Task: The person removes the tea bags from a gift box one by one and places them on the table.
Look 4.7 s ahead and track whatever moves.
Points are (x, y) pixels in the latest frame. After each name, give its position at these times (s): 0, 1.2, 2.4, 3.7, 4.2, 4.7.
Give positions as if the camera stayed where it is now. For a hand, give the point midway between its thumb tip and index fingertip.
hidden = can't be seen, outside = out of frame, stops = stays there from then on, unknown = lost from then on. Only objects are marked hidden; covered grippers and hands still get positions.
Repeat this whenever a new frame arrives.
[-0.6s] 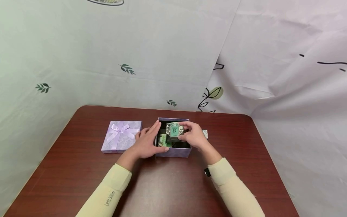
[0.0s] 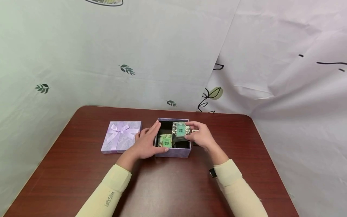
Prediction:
teal-label tea bag: (181, 130) (192, 131) (204, 132) (214, 134) (218, 136) (220, 137)
right hand: (183, 131) (194, 132) (205, 131) (216, 135) (220, 136) (222, 138)

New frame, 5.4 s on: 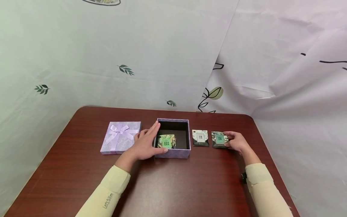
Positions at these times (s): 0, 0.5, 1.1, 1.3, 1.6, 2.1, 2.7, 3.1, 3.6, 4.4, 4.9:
right hand: (223, 140) (223, 141) (225, 139) (223, 137) (219, 134) (210, 130) (199, 127) (189, 127) (178, 133) (169, 140) (167, 141)

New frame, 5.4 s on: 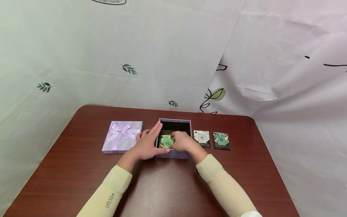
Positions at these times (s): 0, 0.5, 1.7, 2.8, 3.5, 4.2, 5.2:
light green tea bag: (168, 142) (167, 142) (166, 141) (170, 139) (175, 136) (183, 135) (195, 135)
right hand: (167, 143) (166, 143) (164, 138) (171, 135) (177, 133) (184, 134) (197, 135)

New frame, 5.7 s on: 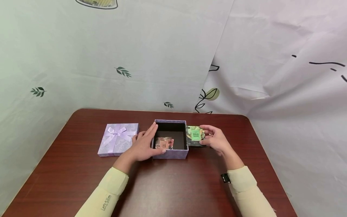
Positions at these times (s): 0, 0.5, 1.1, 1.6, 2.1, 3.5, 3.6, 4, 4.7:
light green tea bag: (196, 136) (203, 137) (217, 138) (226, 139) (233, 140) (237, 141) (236, 141) (235, 141) (231, 143)
right hand: (198, 136) (206, 135) (220, 137) (229, 137) (236, 139) (241, 142) (241, 142) (241, 138) (225, 128)

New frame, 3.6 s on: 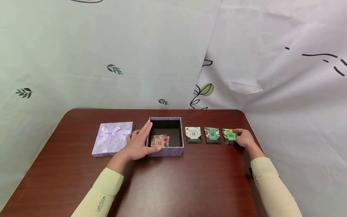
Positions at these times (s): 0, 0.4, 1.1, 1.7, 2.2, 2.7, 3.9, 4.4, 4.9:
right hand: (236, 136) (236, 133) (220, 123) (208, 119) (193, 118) (179, 123) (161, 135) (161, 139) (159, 140)

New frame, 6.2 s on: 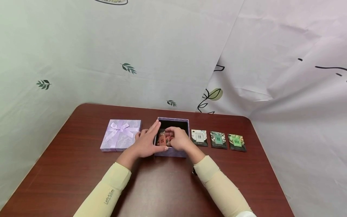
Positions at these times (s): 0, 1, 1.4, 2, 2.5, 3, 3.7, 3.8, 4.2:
salmon pink tea bag: (165, 140) (169, 137) (175, 136) (187, 138) (192, 142) (199, 147) (200, 156) (200, 157) (200, 160)
right hand: (164, 138) (171, 134) (177, 134) (190, 137) (195, 142) (202, 147) (204, 154) (204, 156) (203, 159)

